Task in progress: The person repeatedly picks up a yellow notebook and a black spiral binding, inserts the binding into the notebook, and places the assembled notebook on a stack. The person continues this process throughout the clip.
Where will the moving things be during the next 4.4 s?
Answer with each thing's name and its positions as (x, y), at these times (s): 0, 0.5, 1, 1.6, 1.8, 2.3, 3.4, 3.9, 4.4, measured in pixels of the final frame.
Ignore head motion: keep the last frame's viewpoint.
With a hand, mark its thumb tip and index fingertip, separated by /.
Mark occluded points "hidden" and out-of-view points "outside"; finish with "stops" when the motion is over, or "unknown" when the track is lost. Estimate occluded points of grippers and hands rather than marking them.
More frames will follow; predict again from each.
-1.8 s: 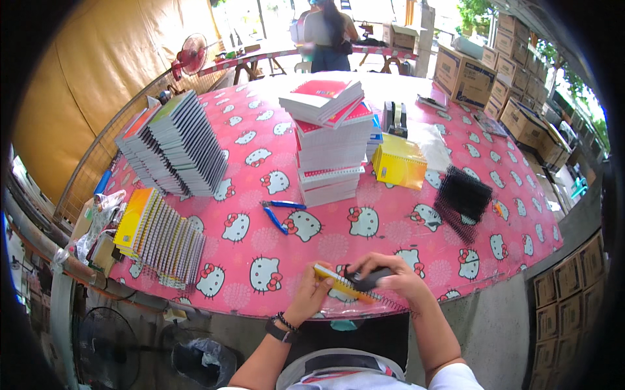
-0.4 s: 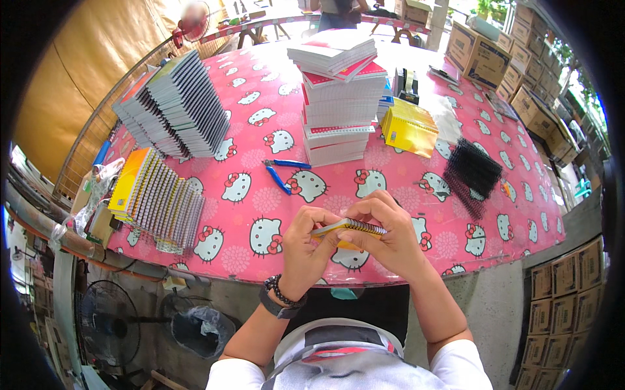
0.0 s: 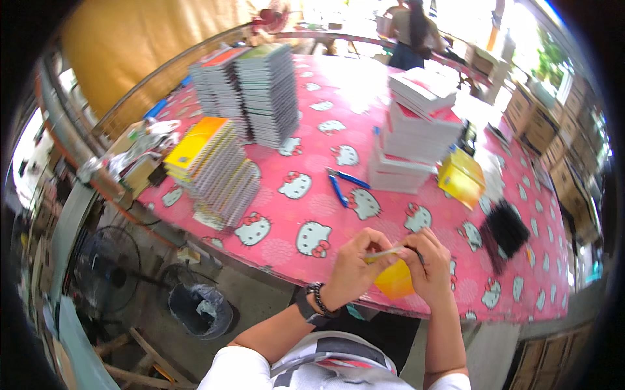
yellow notebook: (393, 273) (298, 206) (200, 146) (193, 144) stops
black spiral binding: (414, 253) (330, 201) (213, 155) (205, 150) stops
yellow notebook: (458, 185) (458, 185) (458, 185) (458, 185) (458, 185) (451, 184) (385, 269) (387, 266) (392, 265)
left hand: (393, 256)/(383, 246) (287, 233)/(276, 207) (166, 153)/(172, 148) (138, 174)/(142, 161) (113, 228)/(111, 213) (214, 222)/(203, 207) (392, 278)/(407, 269) (398, 280)/(412, 275) (402, 279)/(411, 275)
right hand: (393, 252)/(398, 246) (307, 151)/(303, 143) (226, 121)/(228, 117) (247, 166)/(242, 142) (387, 187)/(382, 180) (467, 182)/(475, 185) (432, 256)/(429, 249) (482, 239)/(485, 232) (508, 229)/(509, 219)

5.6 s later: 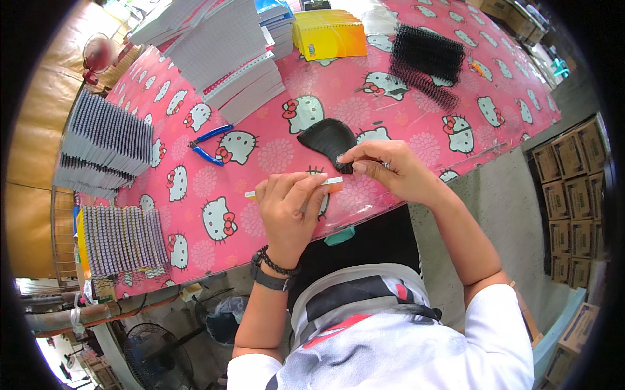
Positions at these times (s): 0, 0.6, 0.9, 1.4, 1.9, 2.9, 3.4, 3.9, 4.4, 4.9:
black curved hand tool: (329, 139) (329, 139) (329, 139) (328, 143) (319, 153) (334, 196) (325, 177) (301, 180) (322, 131) (322, 131)
yellow notebook: (295, 189) (295, 185) (293, 187) (295, 191) (296, 200) (289, 199) (303, 203) (307, 203) (292, 195) (276, 194)
black spiral binding: (369, 164) (377, 156) (361, 178) (374, 179) (360, 203) (350, 212) (352, 202) (333, 202) (302, 181) (302, 183)
left hand: (326, 187)/(322, 176) (325, 187)/(323, 176) (324, 189)/(322, 176) (346, 203)/(337, 182) (350, 207)/(344, 186) (328, 207)/(296, 171) (306, 208)/(286, 200) (310, 208)/(290, 199) (300, 194)/(286, 186) (286, 197)/(272, 193)
right hand: (355, 171)/(344, 165) (360, 171)/(346, 166) (359, 184)/(342, 166) (339, 153)/(322, 129) (336, 177)/(314, 142) (349, 192)/(335, 180) (332, 180)/(324, 172) (305, 189)/(299, 176) (288, 201)/(278, 173) (282, 201)/(272, 176)

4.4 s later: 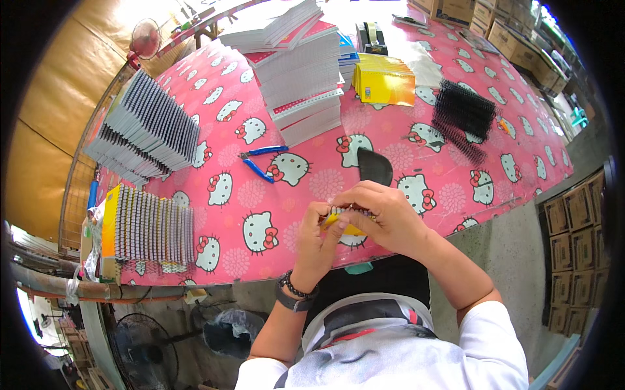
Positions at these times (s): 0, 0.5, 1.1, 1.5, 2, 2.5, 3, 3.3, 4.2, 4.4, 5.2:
yellow notebook: (350, 222) (342, 218) (340, 232) (329, 245) (273, 261) (209, 273) (112, 222) (121, 216) (107, 221) stops
black spiral binding: (353, 212) (357, 213) (356, 225) (345, 237) (290, 250) (218, 259) (105, 226) (110, 221) hidden hidden hidden
yellow notebook: (387, 89) (387, 89) (387, 89) (387, 89) (387, 89) (387, 89) (387, 89) (387, 89) (386, 88) (383, 83) (350, 213)
left hand: (346, 223)/(334, 213) (337, 223)/(327, 217) (340, 233)/(330, 225) (330, 244)/(323, 234) (280, 259)/(269, 254) (220, 267)/(206, 261) (104, 242)/(100, 236) (106, 233)/(106, 221) (127, 316)/(122, 307) (141, 271)/(133, 266) (330, 224)/(329, 209)
right hand: (343, 226)/(337, 201) (340, 226)/(337, 203) (336, 245)/(341, 221) (331, 259)/(330, 236) (270, 274)/(273, 249) (226, 268)/(200, 252) (122, 171)/(125, 162) (122, 175)/(128, 172) (399, 83)/(396, 73) (398, 74)/(396, 67) (368, 215)/(363, 201)

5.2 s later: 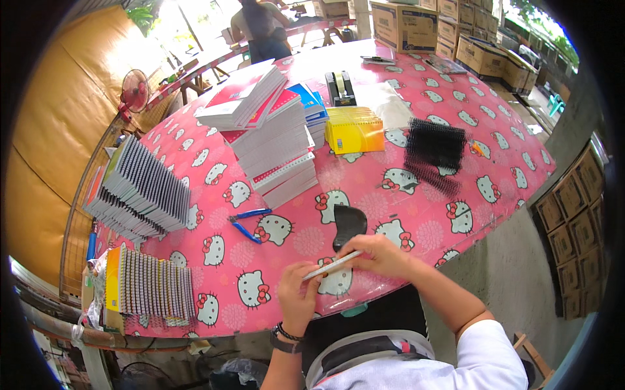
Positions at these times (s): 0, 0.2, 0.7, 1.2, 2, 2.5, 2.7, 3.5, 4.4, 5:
black curved hand tool: (350, 224) (350, 224) (350, 224) (350, 224) (350, 224) (350, 224) (350, 224) (350, 224) (350, 224) (376, 204)
yellow notebook: (332, 265) (330, 265) (331, 271) (330, 268) (323, 270) (326, 278) (328, 277) (327, 281) (323, 277) (332, 291)
black spiral binding: hidden hidden (428, 175) (384, 248) (374, 257) (386, 267) (385, 267) (390, 278) (377, 278) (399, 297)
stack of unbound yellow notebooks: (353, 130) (353, 130) (353, 130) (353, 130) (353, 130) (352, 133) (355, 131) (295, 214) stops
yellow notebook cover sheet: (357, 137) (357, 137) (357, 137) (357, 137) (357, 137) (357, 143) (359, 141) (311, 225) (328, 246) (328, 246)
left hand: (315, 277)/(311, 265) (321, 276)/(328, 260) (322, 278)/(331, 264) (337, 270)/(338, 260) (350, 272)/(345, 256) (359, 281)/(355, 270) (360, 279)/(359, 266) (363, 286)/(359, 275) (357, 287)/(349, 276) (342, 296)/(332, 288)
right hand: (348, 266)/(342, 253) (345, 269)/(339, 257) (428, 172)/(427, 162) (376, 251)/(366, 245) (365, 266)/(351, 241) (358, 132)/(365, 109) (364, 129)/(370, 105) (317, 216)/(309, 169) (379, 283)/(370, 252) (382, 223)/(376, 194)

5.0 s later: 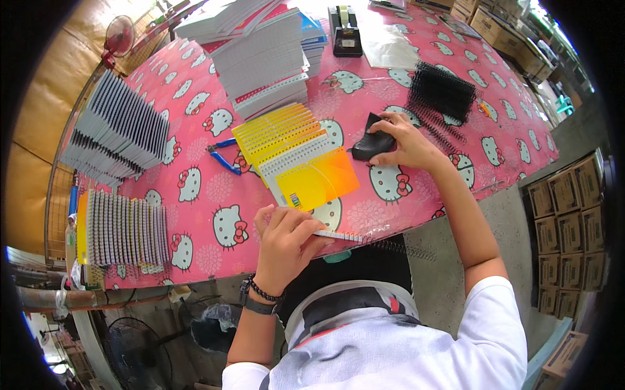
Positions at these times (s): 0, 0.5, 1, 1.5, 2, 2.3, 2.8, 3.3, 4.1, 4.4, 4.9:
black curved hand tool: (373, 141) (365, 199) (347, 165) (412, 144) (412, 144) (412, 144) (412, 144) (408, 150) (345, 215) (324, 237) (304, 222)
yellow notebook: (317, 232) (313, 232) (327, 218) (309, 237) (302, 254) (295, 289) (285, 253) (300, 221) (325, 236) (321, 233) (333, 230)
black spiral binding: (393, 247) (377, 237) (382, 219) (355, 213) (353, 237) (366, 319) (353, 259) (369, 216) (375, 239) (377, 238) (362, 231)
yellow notebook cover sheet: (317, 180) (317, 180) (312, 173) (330, 209) (336, 221) (324, 203) (309, 173) (314, 166) stops
left hand: (328, 240)/(318, 229) (329, 238)/(319, 225) (332, 225)/(328, 209) (308, 232)/(298, 219) (297, 249)/(288, 235) (287, 291)/(280, 276) (285, 258)/(276, 247) (298, 224)/(288, 205) (310, 237)/(304, 232) (313, 237)/(307, 230) (309, 234)/(302, 225)
right hand: (378, 163)/(374, 131) (371, 212)/(367, 190) (371, 157)/(341, 164) (360, 189)/(363, 147) (349, 211)/(337, 180) (316, 169)/(313, 130) (314, 200)/(310, 156) (401, 173)/(401, 134) (362, 245)/(343, 220) (348, 247)/(327, 221) (327, 237)/(310, 215)

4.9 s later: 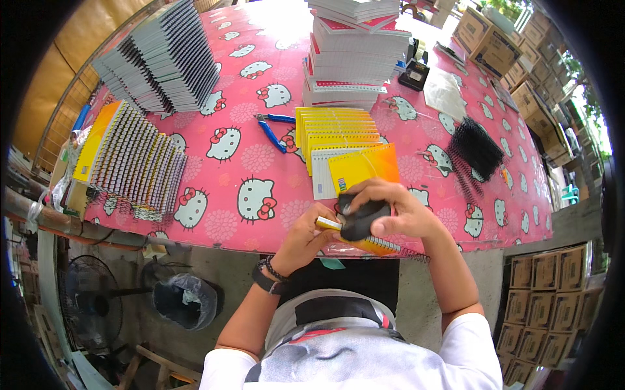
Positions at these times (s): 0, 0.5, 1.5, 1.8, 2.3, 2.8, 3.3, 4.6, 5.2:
black curved hand tool: (362, 217) (360, 208) (424, 177) stops
yellow notebook: (355, 236) (357, 239) (353, 221) (341, 235) (117, 173) (114, 121) (108, 127) (99, 131) (99, 131)
black spiral binding: (386, 245) (369, 239) (359, 214) (347, 216) (109, 152) (134, 111) (120, 125) (110, 134) (110, 134)
yellow notebook cover sheet: (363, 169) (363, 169) (363, 169) (363, 169) (363, 169) (363, 169) (363, 169) (363, 183) (356, 215)
notebook with white lined pages: (330, 173) (330, 173) (330, 173) (330, 173) (330, 173) (330, 173) (330, 173) (345, 171) (348, 213)
left hand: (334, 233)/(332, 222) (328, 228)/(325, 218) (337, 218)/(338, 206) (334, 220)/(331, 209) (65, 180)/(74, 158) (123, 85)/(115, 71) (104, 157)/(85, 141) (318, 200)/(293, 163) (332, 223)/(329, 194)
right hand: (377, 238)/(355, 215) (353, 225)/(350, 208) (347, 227)/(356, 208) (336, 224)/(346, 212) (376, 198)/(389, 154) (375, 215)/(372, 198) (389, 202)/(390, 188) (375, 182)/(383, 167) (360, 201)/(359, 192)

